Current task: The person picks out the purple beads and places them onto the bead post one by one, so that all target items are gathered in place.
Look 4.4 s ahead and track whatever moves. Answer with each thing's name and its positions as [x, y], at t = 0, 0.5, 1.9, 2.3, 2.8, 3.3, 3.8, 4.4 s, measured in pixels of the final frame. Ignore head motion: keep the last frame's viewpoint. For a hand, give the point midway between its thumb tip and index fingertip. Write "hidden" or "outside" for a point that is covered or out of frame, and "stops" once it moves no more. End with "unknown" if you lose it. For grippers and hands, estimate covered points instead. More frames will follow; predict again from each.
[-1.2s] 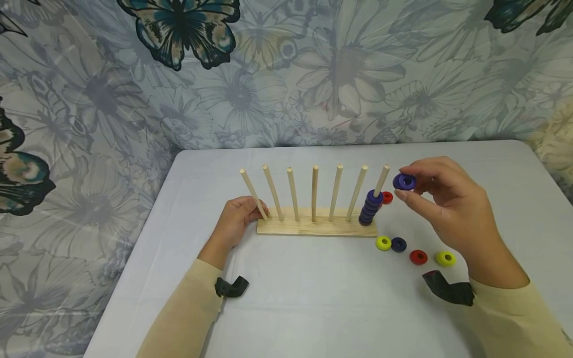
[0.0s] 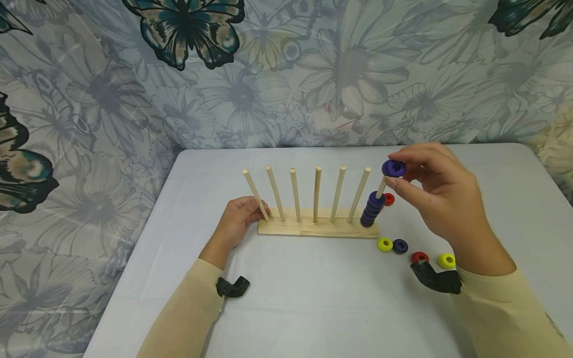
purple bead: [394, 169] [392, 169] [380, 194] stops
right hand: [401, 173] [399, 172] [402, 175] [414, 175] [430, 180] [432, 196] [425, 207] [411, 225]

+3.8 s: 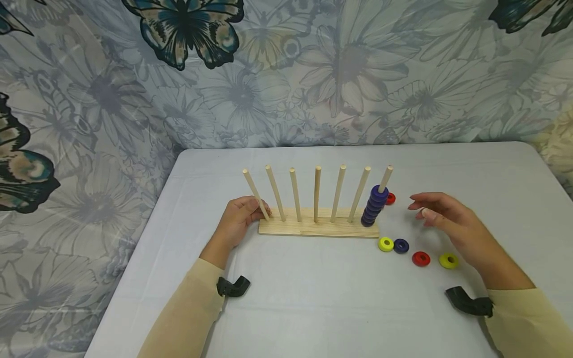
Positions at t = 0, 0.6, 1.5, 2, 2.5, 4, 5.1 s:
purple bead: [401, 246] [401, 246] [409, 232] [409, 230] [410, 225] [417, 214] [413, 196]
right hand: [426, 205] [411, 224] [411, 234] [413, 232] [415, 226] [424, 216] [419, 200]

